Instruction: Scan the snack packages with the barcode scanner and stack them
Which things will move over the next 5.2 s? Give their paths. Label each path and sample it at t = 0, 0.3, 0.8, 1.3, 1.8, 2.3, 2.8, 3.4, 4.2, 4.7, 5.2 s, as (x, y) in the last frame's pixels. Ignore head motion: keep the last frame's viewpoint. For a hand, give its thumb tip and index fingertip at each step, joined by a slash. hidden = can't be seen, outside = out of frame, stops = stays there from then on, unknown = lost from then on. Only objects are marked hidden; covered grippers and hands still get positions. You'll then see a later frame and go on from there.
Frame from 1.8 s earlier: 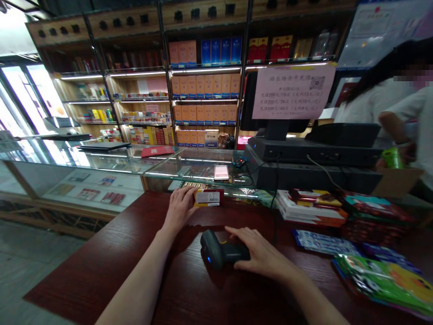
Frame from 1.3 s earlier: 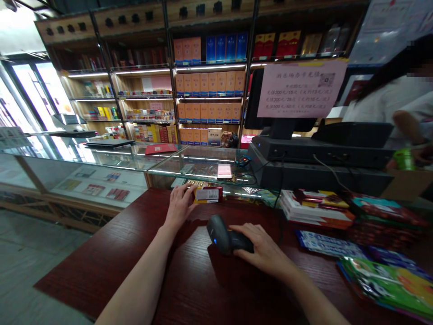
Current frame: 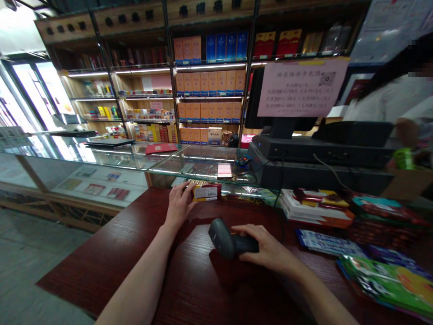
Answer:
black handheld barcode scanner: (231, 242) (229, 254) (230, 250) stops
red and yellow snack pack: (206, 192) (208, 192) (217, 199) (228, 208) (225, 203) (207, 200) (185, 213) (181, 222) (185, 221) stops
left hand: (194, 200)/(194, 184) (195, 200)/(195, 185) (203, 203)/(205, 187) (213, 207)/(218, 194) (210, 202)/(215, 188) (195, 203)/(190, 185) (174, 218)/(173, 198) (168, 227)/(170, 205) (182, 219)/(186, 201) (222, 216)/(229, 202) (259, 215)/(268, 204)
right hand: (242, 258)/(232, 231) (241, 272)/(228, 242) (247, 211)/(240, 212) (248, 204)/(247, 210) (245, 203)/(247, 205) (221, 211)/(231, 191) (198, 226)/(199, 195) (193, 238)/(190, 203) (214, 219)/(204, 202) (257, 221)/(245, 204) (302, 225)/(290, 206)

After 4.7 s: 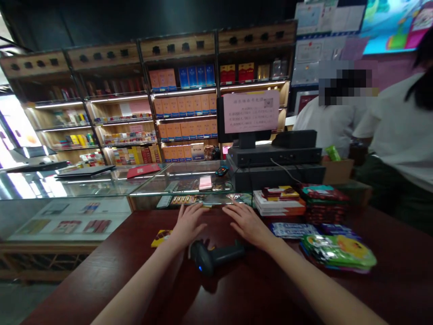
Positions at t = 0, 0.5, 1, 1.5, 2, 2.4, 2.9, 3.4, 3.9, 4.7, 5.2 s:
red and yellow snack pack: (280, 191) (280, 191) (280, 191) (282, 190) (281, 190) (282, 189) (279, 189) (246, 199) (214, 204) (208, 212) (206, 215)
left hand: (204, 225)/(209, 211) (234, 216)/(241, 206) (261, 206)/(264, 193) (275, 199)/(272, 186) (273, 198)/(270, 184) (272, 197)/(271, 183) (267, 198)/(268, 182) (233, 205)/(234, 188) (201, 211)/(202, 199) (195, 218)/(200, 202) (193, 222)/(195, 202)
right hand: (234, 222)/(222, 210) (268, 218)/(257, 204) (297, 203)/(289, 189) (297, 198)/(290, 180) (293, 197)/(285, 178) (297, 196)/(288, 178) (294, 198)/(287, 176) (260, 206)/(255, 183) (225, 210)/(225, 196) (219, 204)/(219, 210) (217, 205)/(215, 212)

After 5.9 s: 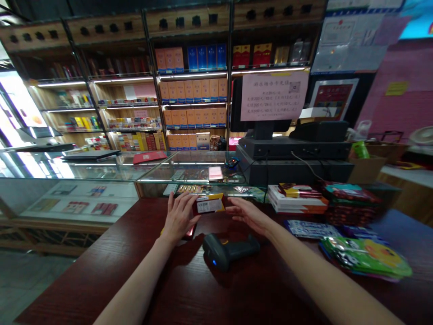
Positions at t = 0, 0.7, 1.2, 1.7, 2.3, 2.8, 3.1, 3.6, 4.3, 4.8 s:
black handheld barcode scanner: (227, 251) (226, 252) (226, 250) (227, 232) (223, 233) (223, 234) (225, 252) stops
red and yellow snack pack: (210, 204) (200, 202) (196, 202) (196, 201) (198, 201) (198, 201) (197, 200) (200, 203) (213, 211) (213, 203)
left hand: (198, 212)/(198, 195) (187, 212)/(187, 195) (186, 213)/(185, 195) (187, 211)/(185, 195) (188, 211)/(187, 194) (189, 212)/(187, 195) (187, 211)/(185, 194) (189, 212)/(188, 196) (197, 215)/(200, 202) (195, 212)/(200, 197)
right hand: (231, 199)/(228, 200) (237, 268)/(226, 224) (236, 259)/(221, 232) (232, 244)/(227, 210) (228, 245)/(224, 211) (229, 247)/(224, 212) (233, 261)/(220, 230) (233, 224)/(228, 208) (228, 202)/(227, 204) (226, 199)/(230, 198)

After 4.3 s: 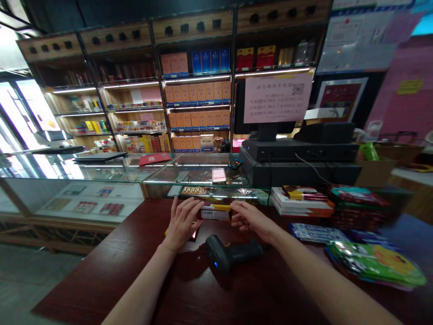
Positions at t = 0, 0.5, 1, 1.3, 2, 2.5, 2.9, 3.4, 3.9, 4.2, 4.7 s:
red and yellow snack pack: (216, 212) (216, 204) (200, 204) (186, 213) (181, 226) (182, 227) (182, 228) (178, 226) stops
left hand: (200, 216)/(203, 203) (199, 213)/(203, 198) (181, 216)/(180, 194) (165, 223)/(168, 203) (157, 241)/(164, 216) (157, 242)/(163, 218) (158, 243)/(164, 219) (167, 227)/(173, 211) (205, 212)/(211, 205) (232, 206)/(237, 200) (270, 198)/(274, 189)
right hand: (231, 203)/(230, 206) (229, 201)/(233, 199) (208, 211)/(216, 190) (196, 222)/(198, 192) (192, 239)/(187, 204) (192, 242)/(187, 207) (193, 242)/(188, 205) (205, 221)/(200, 199) (242, 212)/(235, 192) (270, 207)/(263, 188) (314, 199)/(305, 180)

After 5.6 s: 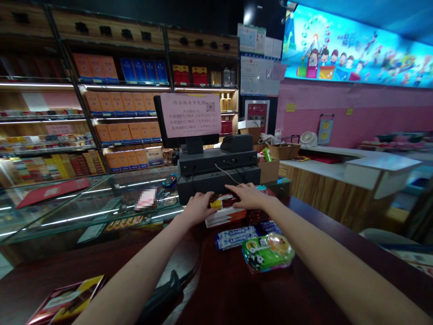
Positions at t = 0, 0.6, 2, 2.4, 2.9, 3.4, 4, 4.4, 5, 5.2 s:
black handheld barcode scanner: (160, 296) (160, 296) (160, 296) (160, 296) (160, 296) (160, 296) (147, 307) (151, 275) (153, 267) (152, 267)
red and yellow snack pack: (223, 200) (221, 201) (140, 248) (143, 253) (142, 252) (119, 243) (106, 243) stops
left hand: (215, 211)/(214, 194) (211, 213)/(212, 194) (120, 258)/(117, 234) (124, 265)/(125, 235) (120, 265)/(121, 240) (94, 263)/(93, 240) (83, 264)/(80, 242) stops
right hand: (235, 206)/(225, 186) (237, 208)/(224, 183) (151, 247)/(168, 225) (151, 246)/(161, 237) (157, 241)/(165, 235) (142, 309)/(142, 260) outside/(118, 291) (138, 301)/(132, 255) (139, 293)/(138, 245) (139, 293)/(138, 246)

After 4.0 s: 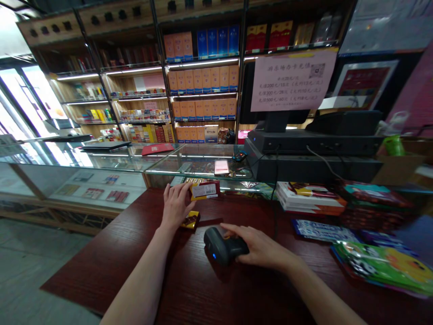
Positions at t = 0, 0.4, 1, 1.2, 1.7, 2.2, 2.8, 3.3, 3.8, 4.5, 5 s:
black handheld barcode scanner: (227, 246) (231, 226) (233, 221) (233, 220) (228, 240) stops
red and yellow snack pack: (205, 190) (203, 189) (203, 189) (203, 190) (203, 189) (205, 190) (227, 202) (231, 206) (233, 201) (199, 198) (180, 211)
left hand: (193, 198)/(192, 184) (191, 199)/(190, 184) (191, 199)/(190, 184) (192, 199)/(190, 184) (191, 199)/(190, 183) (192, 199)/(191, 183) (210, 205)/(214, 191) (213, 207)/(219, 195) (213, 205)/(220, 190) (185, 207)/(181, 189) (166, 217)/(163, 201)
right hand: (239, 261)/(221, 225) (239, 239)/(231, 205) (239, 234)/(236, 200) (239, 234)/(236, 200) (238, 253)/(225, 216) (235, 253)/(227, 214) (252, 201)/(249, 200) (252, 200)/(250, 204) (249, 199)/(252, 198) (212, 208)/(217, 181) (192, 222)/(192, 192)

